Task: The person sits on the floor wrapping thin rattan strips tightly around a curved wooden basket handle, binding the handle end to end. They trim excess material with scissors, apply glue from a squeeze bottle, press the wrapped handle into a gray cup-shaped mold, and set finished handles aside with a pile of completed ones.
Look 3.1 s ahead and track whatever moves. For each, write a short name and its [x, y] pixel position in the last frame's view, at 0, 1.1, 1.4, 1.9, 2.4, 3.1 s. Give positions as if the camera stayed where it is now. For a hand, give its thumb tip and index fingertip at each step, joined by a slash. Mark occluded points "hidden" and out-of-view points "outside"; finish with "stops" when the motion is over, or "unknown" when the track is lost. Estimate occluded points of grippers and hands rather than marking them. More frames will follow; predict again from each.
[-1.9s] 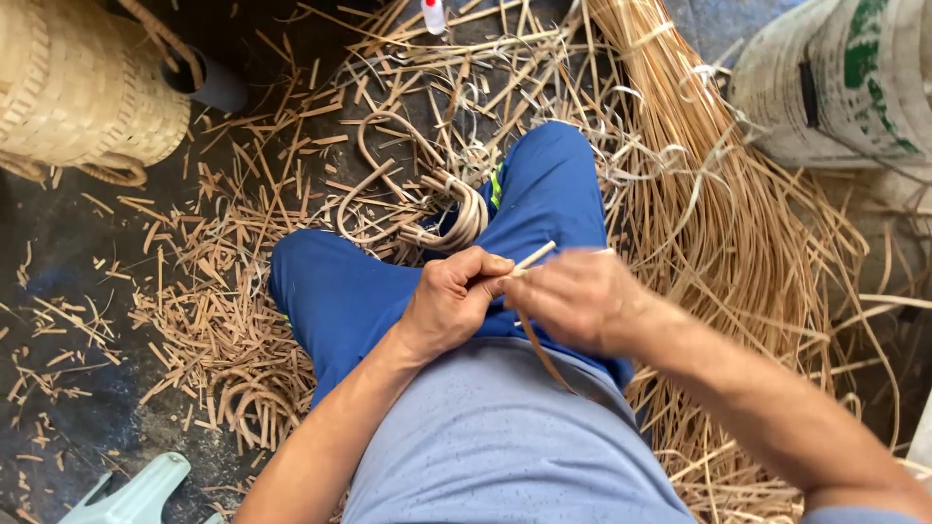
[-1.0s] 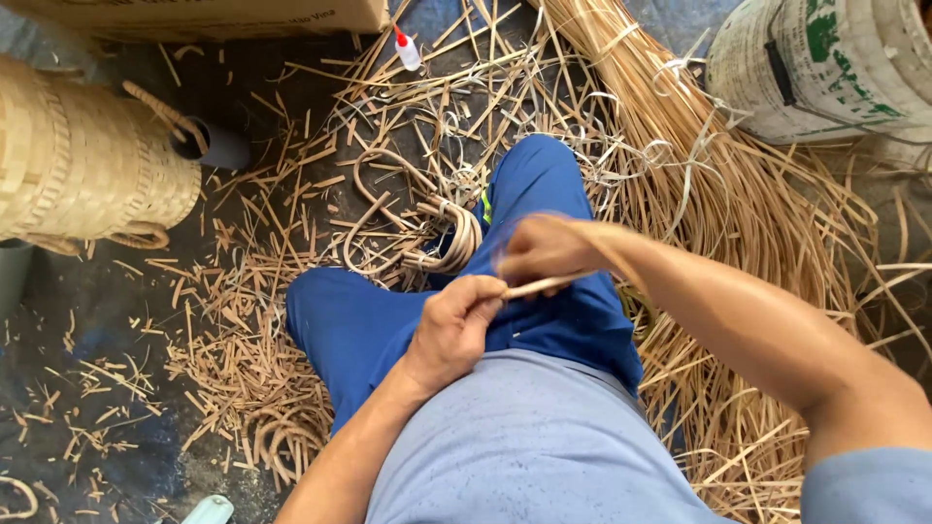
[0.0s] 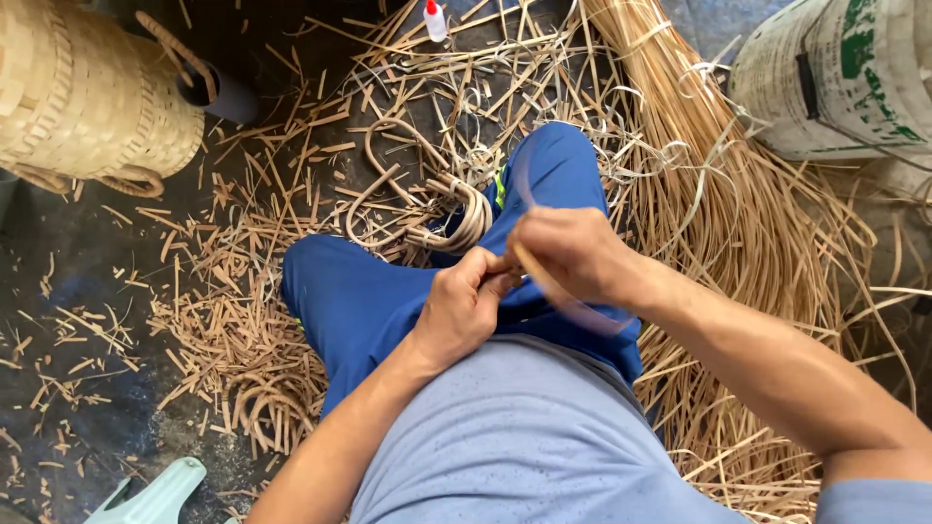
U-shaped wooden basket handle: [508, 268] [502, 277] [504, 271] [502, 276] [509, 288] [524, 291]
thin rattan wrapping strip: [550, 288] [539, 305] [551, 317] [563, 356] [554, 344] [623, 270]
left hand: [507, 277]/[507, 276] [502, 276]/[509, 270] [500, 273]/[506, 268] [499, 276]/[505, 271] [515, 290]/[517, 290] [516, 299]/[524, 283]
right hand: [519, 262]/[516, 256] [694, 232]/[666, 245] [581, 310]/[590, 249] [760, 233]/[757, 229] [529, 297]/[516, 284] [512, 266]/[543, 291]

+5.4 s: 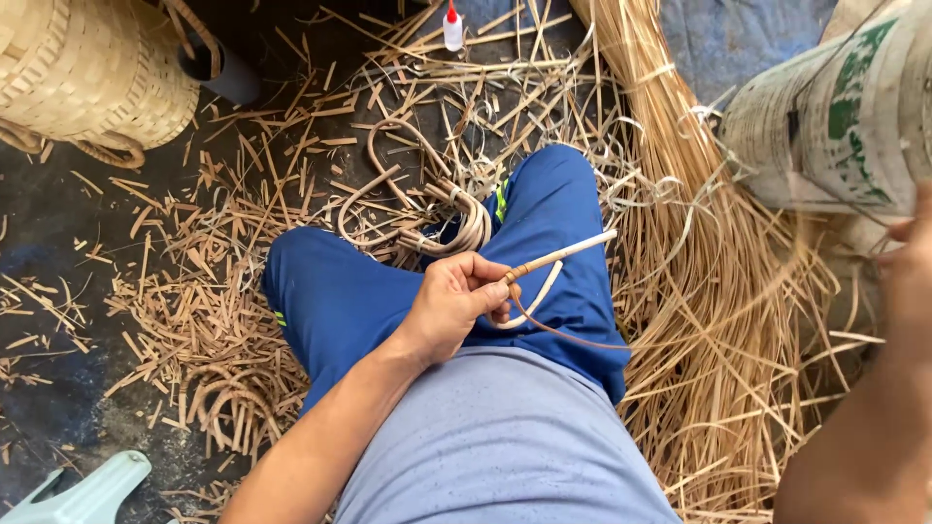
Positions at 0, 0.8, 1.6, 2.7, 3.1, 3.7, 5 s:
U-shaped wooden basket handle: [507, 279] [532, 289] [520, 264] [531, 288] [526, 275] [535, 278] [544, 291]
thin rattan wrapping strip: [582, 342] [622, 270] [605, 264] [483, 194] [536, 283] [559, 346] [557, 290]
left hand: [507, 281]/[510, 272] [525, 298]/[528, 278] [515, 273]/[521, 267] [526, 294]/[532, 278] [523, 278]/[530, 273] [530, 280]/[532, 276] [537, 292]/[544, 280]
right hand: [882, 232]/[868, 242] [522, 258]/[538, 276] [772, 153]/[714, 163] [525, 265]/[537, 284] [546, 303]/[550, 288] [568, 319]/[556, 307] [570, 274]/[580, 274]

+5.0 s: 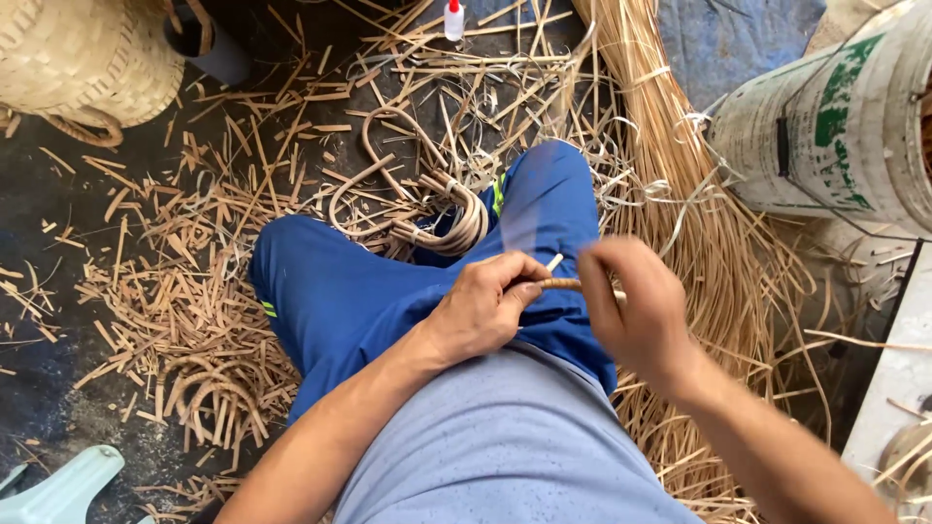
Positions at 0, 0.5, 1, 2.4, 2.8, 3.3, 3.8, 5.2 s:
U-shaped wooden basket handle: [543, 284] [536, 265] [548, 283] [548, 280] [541, 268] [552, 268] [564, 292] [537, 333]
thin rattan wrapping strip: [558, 282] [543, 354] [598, 296] [559, 280] [561, 265] [572, 391] [614, 273] [578, 244]
left hand: [536, 285]/[544, 273] [535, 274]/[540, 268] [544, 293]/[535, 288] [534, 280]/[541, 269] [534, 272]/[537, 267] [541, 278]/[539, 274] [552, 299]/[543, 292] [523, 346]/[534, 325]
right hand: [573, 266]/[581, 267] [577, 373]/[578, 404] [543, 271]/[552, 263] [558, 243]/[562, 251] [542, 321]/[542, 305] [556, 325]/[549, 302] [553, 258]/[570, 271] [540, 368]/[543, 357]

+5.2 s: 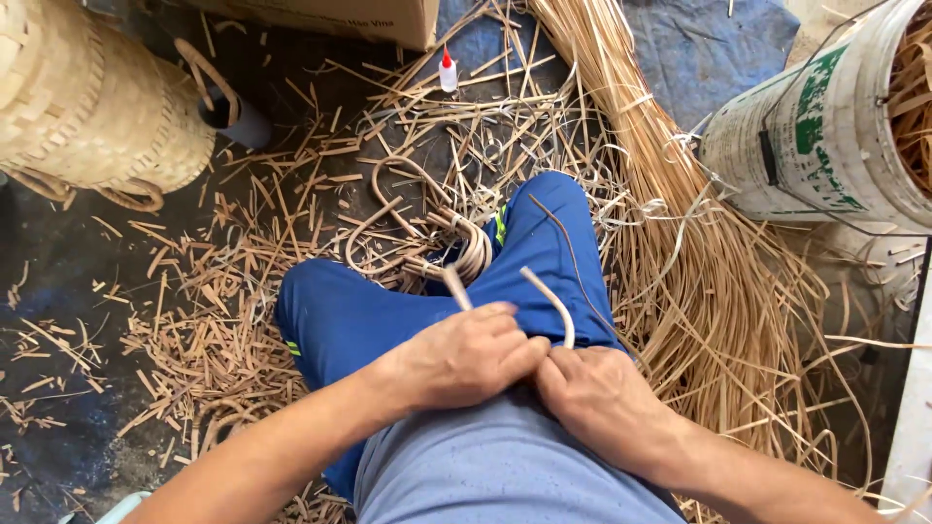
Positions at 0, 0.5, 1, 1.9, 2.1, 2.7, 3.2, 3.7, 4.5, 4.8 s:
U-shaped wooden basket handle: [539, 349] [509, 293] [490, 277] [479, 290] [492, 298] [460, 248] [439, 257] [490, 303] [399, 273] [386, 279]
thin rattan wrapping strip: [572, 262] [580, 235] [493, 284] [479, 282] [487, 262] [468, 283] [459, 293] [476, 264] [417, 315] [430, 303]
left hand: [525, 362]/[535, 341] [502, 308]/[506, 290] [480, 289]/[487, 276] [448, 299]/[456, 287] [481, 315]/[484, 309] [436, 274]/[445, 251] [401, 275]/[407, 254] [471, 313]/[478, 299] [374, 302]/[378, 282] [354, 297]/[360, 278]
right hand: [545, 386]/[547, 374] [525, 317]/[527, 318] [511, 303]/[490, 301] [503, 288]/[492, 284] [492, 242]/[483, 233] [486, 330]/[474, 329] [494, 321]/[481, 327] [481, 225]/[471, 219] [505, 368]/[449, 333] [473, 323]/[456, 302]

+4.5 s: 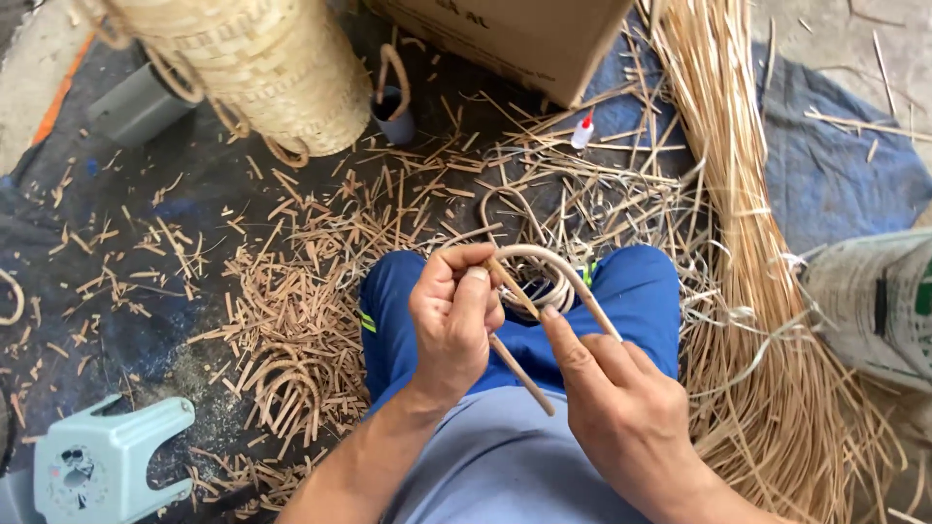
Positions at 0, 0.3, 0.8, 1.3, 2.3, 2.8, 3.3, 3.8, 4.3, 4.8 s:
U-shaped wooden basket handle: [510, 252] [502, 251] [548, 301] [529, 259] [519, 271] [529, 284] [530, 290] [526, 299] [516, 300] [523, 314]
thin rattan wrapping strip: [518, 291] [523, 290] [549, 252] [542, 318] [519, 266] [522, 284] [519, 331] [533, 292] [516, 336] [538, 275]
left hand: [479, 270]/[488, 254] [469, 258]/[480, 243] [531, 304]/[536, 291] [510, 274]/[517, 262] [501, 274]/[508, 265] [509, 286]/[517, 277] [512, 290]/[521, 282] [508, 294]/[517, 290] [498, 293]/[506, 282] [512, 311]/[519, 297]
right hand: [581, 367]/[549, 313] [556, 321]/[549, 296] [573, 208]/[571, 201] [573, 384]/[571, 352] [562, 283]/[543, 271] [558, 282]/[557, 286] [552, 426]/[534, 375] [554, 293]/[548, 290] [543, 430]/[530, 384] [560, 252]/[555, 246]

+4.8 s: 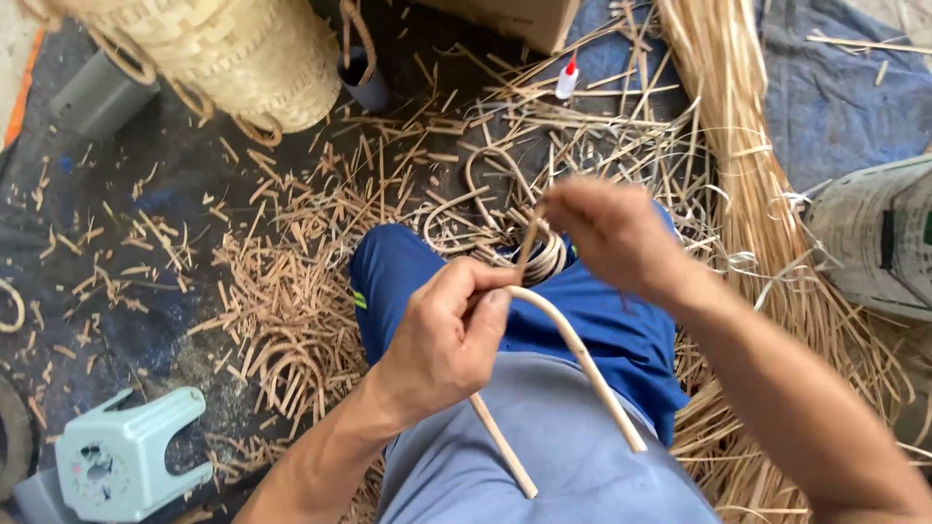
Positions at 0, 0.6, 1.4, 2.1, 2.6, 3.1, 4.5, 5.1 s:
U-shaped wooden basket handle: [510, 293] [514, 272] [519, 297] [526, 288] [523, 262] [525, 290] [561, 309] [581, 275]
thin rattan wrapping strip: [527, 247] [524, 261] [530, 271] [541, 263] [520, 290] [535, 276] [570, 298] [586, 273]
left hand: [497, 290]/[505, 275] [495, 274]/[503, 261] [505, 297]/[514, 287] [513, 287]/[522, 278] [510, 265]/[519, 252] [524, 280]/[536, 263] [550, 312]/[558, 302] [564, 273]/[574, 263]
right hand: [550, 221]/[544, 215] [543, 295]/[534, 284] [539, 267]/[537, 262] [551, 265]/[548, 253] [543, 354]/[532, 318] [568, 294]/[555, 276] [581, 297]/[573, 289] [584, 308]/[596, 284]

